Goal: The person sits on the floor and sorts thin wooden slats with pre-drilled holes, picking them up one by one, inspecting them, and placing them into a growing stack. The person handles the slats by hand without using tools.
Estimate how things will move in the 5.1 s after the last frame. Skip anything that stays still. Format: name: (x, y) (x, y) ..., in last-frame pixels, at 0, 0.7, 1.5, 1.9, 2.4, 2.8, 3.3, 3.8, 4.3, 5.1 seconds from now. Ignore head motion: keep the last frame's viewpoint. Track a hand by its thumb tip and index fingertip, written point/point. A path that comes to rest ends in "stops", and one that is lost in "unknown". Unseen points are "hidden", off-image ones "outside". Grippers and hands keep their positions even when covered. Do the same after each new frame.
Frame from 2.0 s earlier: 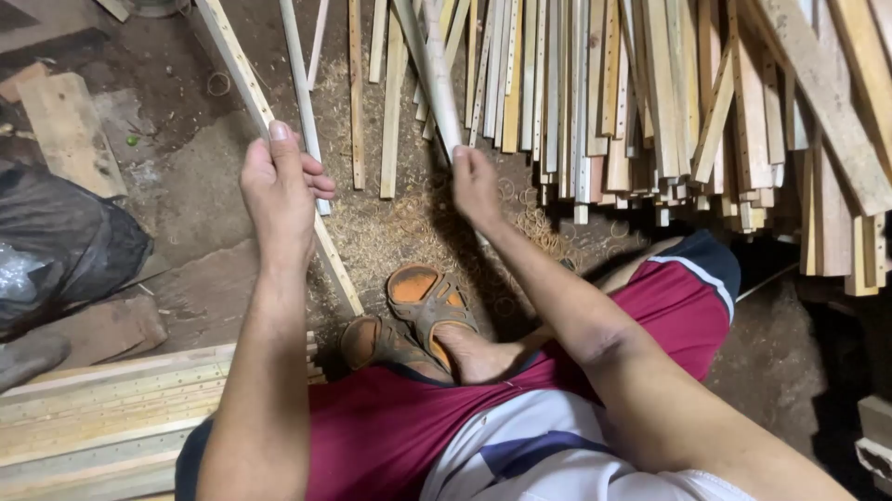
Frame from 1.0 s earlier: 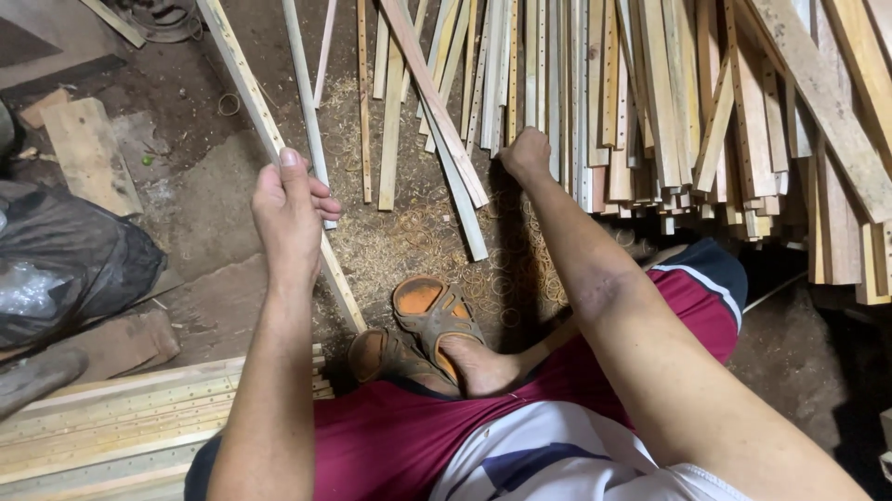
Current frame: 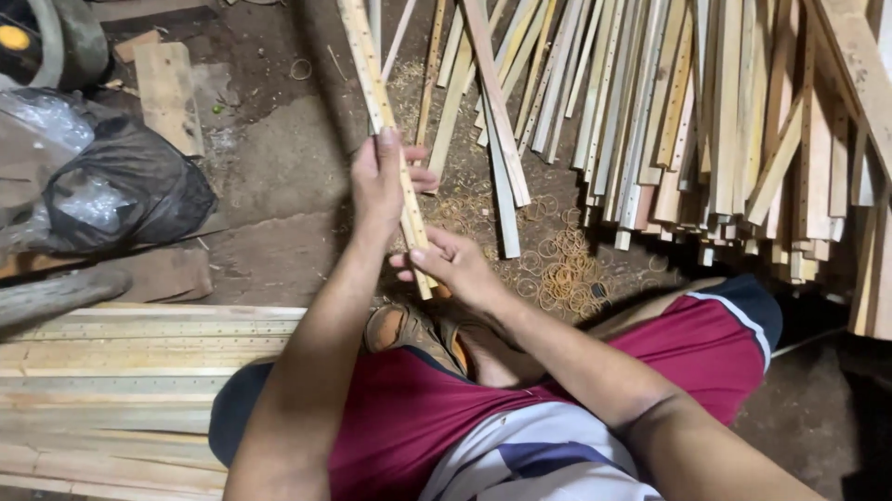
bundle of drilled wooden slats: (381, 114) (347, 139) (336, 164) (326, 158) (306, 140) (305, 131) (318, 133) (325, 142) (328, 148) (330, 149)
pinkish wooden slat: (495, 95) (489, 68) (500, 115) (458, 111) (367, 122) stops
gray-green wooden slat: (499, 153) (499, 153) (499, 153) (484, 103) (478, 81) stops
left hand: (378, 131)/(395, 136) (342, 117)/(372, 149) (313, 114)/(342, 122) (305, 113)/(332, 141) (295, 105)/(324, 116) (294, 102)/(325, 122) (311, 104)/(339, 123) (340, 113)/(332, 121) (349, 118)/(340, 127) (374, 142)/(348, 150)
right hand: (411, 252)/(406, 226) (498, 183)/(515, 184) (464, 183)/(469, 176) (473, 201)/(479, 178) (488, 151)/(477, 167) (512, 124)/(515, 128) (470, 172)/(470, 168) (461, 175)/(465, 179) (514, 154)/(524, 152) (514, 126)/(513, 129)

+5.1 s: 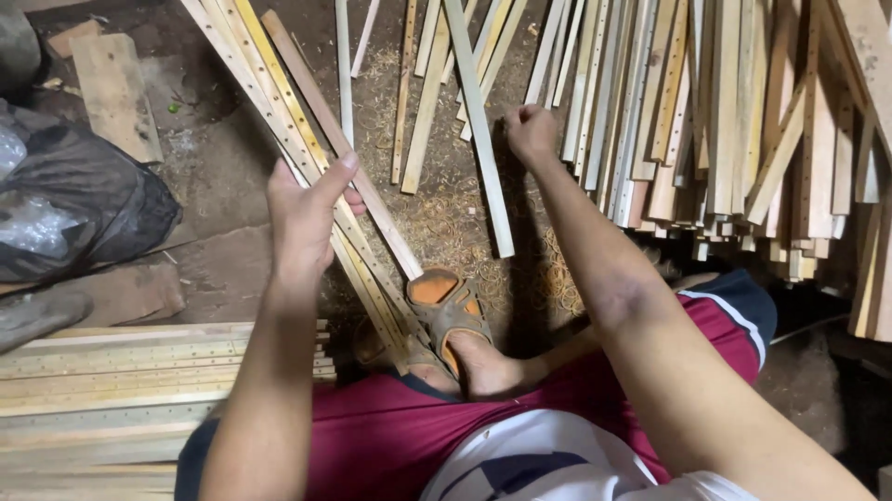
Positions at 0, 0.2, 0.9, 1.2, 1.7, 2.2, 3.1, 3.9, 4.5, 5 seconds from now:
bundle of drilled wooden slats: (305, 167) (300, 161) (314, 152) (327, 154) (318, 157) (321, 156) (343, 152) (340, 189) (358, 314) (381, 262)
left hand: (354, 157)/(327, 165) (358, 160)/(330, 167) (364, 156)/(339, 165) (371, 156)/(342, 156) (349, 168)/(321, 160) (356, 171)/(331, 163) (377, 176)/(338, 157) (412, 209)/(410, 220) (317, 282)/(332, 231) (377, 229)/(369, 230)
right hand: (504, 119)/(503, 122) (496, 113)/(495, 123) (499, 149)/(505, 148) (444, 256)/(433, 232) (472, 112)/(481, 114) (479, 119)/(483, 116) (464, 342)/(467, 323) (446, 375)/(457, 283) (508, 444)/(485, 411) (631, 291)/(542, 262)

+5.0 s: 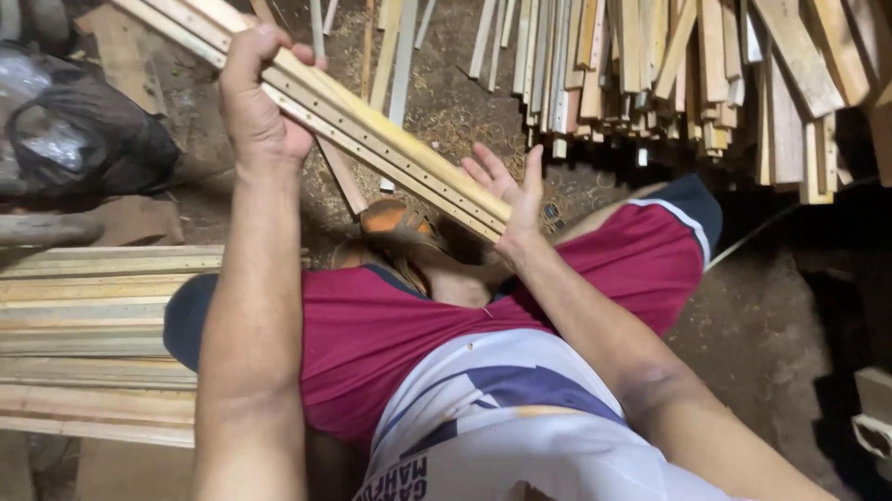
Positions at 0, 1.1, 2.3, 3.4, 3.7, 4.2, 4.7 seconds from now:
bundle of drilled wooden slats: (307, 97) (300, 87) (430, 155) (291, 118) (330, 151) (371, 127) (416, 135)
rubber band: hidden (492, 141) (581, 69) hidden hidden hidden hidden
left hand: (283, 31)/(281, 38) (351, 84)/(346, 81) (464, 191)/(473, 151) (454, 191)/(442, 88) (398, 144)/(405, 118) (423, 118)/(395, 105) (461, 145)/(433, 116)
right hand: (539, 147)/(473, 145) (499, 152)/(496, 149) (600, 25)/(580, 47) (467, 200)/(474, 183) (521, 86)/(514, 84) (514, 198)/(520, 194) (512, 137)/(511, 133)

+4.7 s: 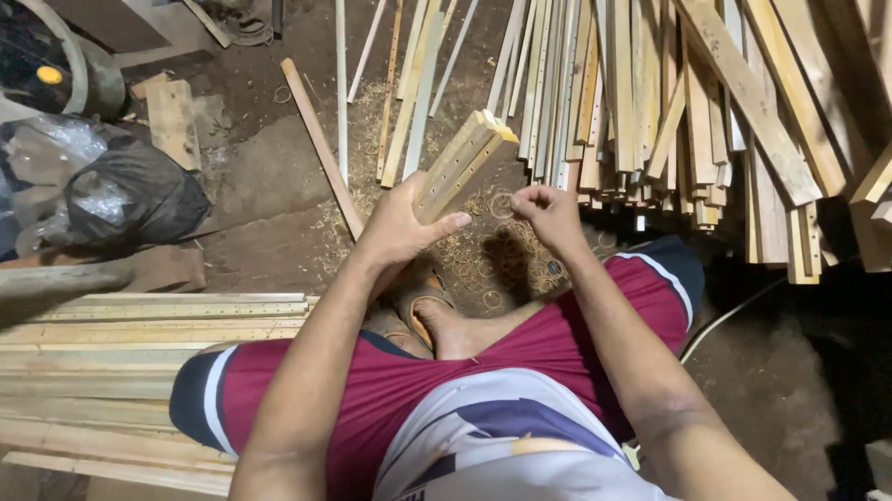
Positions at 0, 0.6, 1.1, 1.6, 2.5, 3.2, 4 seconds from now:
bundle of drilled wooden slats: (425, 209) (447, 211) (446, 197) (372, 173) (291, 188) (348, 172) (375, 182)
rubber band: (502, 206) (488, 200) (488, 167) (435, 184) (353, 212) (424, 253) hidden
left hand: (466, 221)/(442, 191) (499, 236)/(483, 207) (503, 212)/(484, 186) (335, 128)/(364, 108) (248, 127)/(285, 148) (312, 127)/(344, 140) (351, 128)/(359, 142)
right hand: (515, 204)/(515, 200) (488, 184)/(486, 200) (536, 183)/(510, 165) (437, 282)/(436, 262) (454, 227)/(420, 214) (418, 273)/(405, 248) (417, 233)/(394, 248)

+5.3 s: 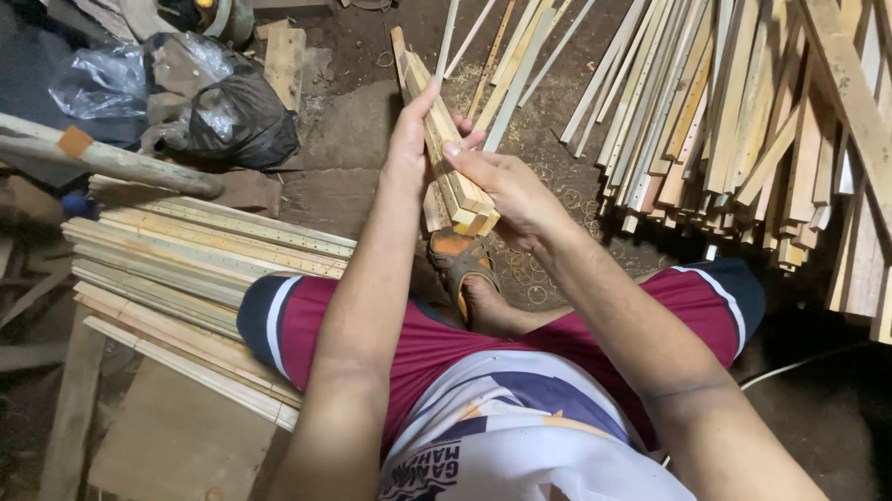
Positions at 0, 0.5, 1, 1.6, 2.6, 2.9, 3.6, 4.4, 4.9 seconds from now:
bundle of drilled wooden slats: (439, 132) (439, 141) (424, 127) (406, 104) (144, 320) (167, 323) hidden hidden hidden
yellow drilled wooden slat: hidden hidden hidden hidden hidden hidden (469, 71) (471, 59) (377, 74)
rubber band: hidden hidden (457, 210) (479, 224) hidden hidden hidden hidden hidden
left hand: (442, 79)/(445, 91) (435, 100)/(446, 111) (423, 81)/(441, 85) (407, 106)/(413, 106) (167, 308)/(130, 339) (196, 305)/(169, 328) (384, 103)/(390, 102) (415, 119)/(405, 118) (384, 84)/(382, 95)
right hand: (446, 153)/(430, 173) (455, 149)/(435, 159) (456, 247)/(450, 218) (467, 256)/(474, 228) (431, 299)/(439, 287) (420, 290)/(429, 283) (465, 197)/(479, 210) (472, 180)/(474, 184) (465, 195)/(478, 210)

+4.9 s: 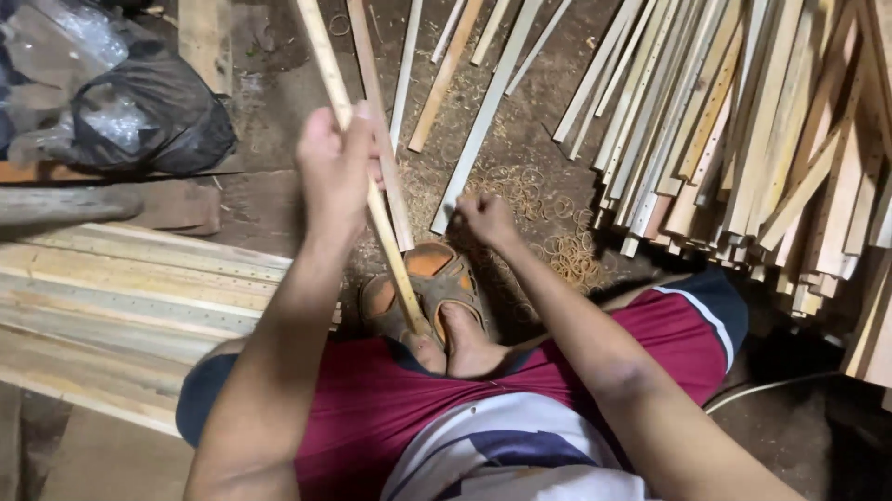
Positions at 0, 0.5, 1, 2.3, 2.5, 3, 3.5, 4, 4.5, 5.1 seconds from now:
gray-green wooden slat: (485, 114) (486, 113) (445, 110) (463, 108) stops
yellow drilled wooden slat: (351, 139) (248, 140) (215, 162) (285, 113) (311, 91) (384, 55) (379, 66) (368, 122) (420, 114) (413, 96)
pale drilled wooden slat: hidden hidden hidden hidden hidden hidden (714, 66) (496, 87) (393, 108) (380, 92)
left hand: (355, 107)/(353, 115) (286, 101)/(301, 118) (249, 108)/(287, 125) (268, 119)/(291, 120) (280, 111)/(303, 116) (336, 96)/(358, 101) (360, 87)/(377, 87) (375, 83)/(401, 75) (390, 100)/(398, 101) (389, 103)/(391, 101)
right hand: (453, 207)/(467, 221) (476, 187)/(482, 182) (449, 185)/(449, 182) (509, 158)/(510, 166) (587, 146)/(599, 144) (770, 121)/(760, 131) (704, 97)/(677, 113) (502, 166)/(490, 142) (602, 120)/(619, 100) (760, 126)/(756, 144)

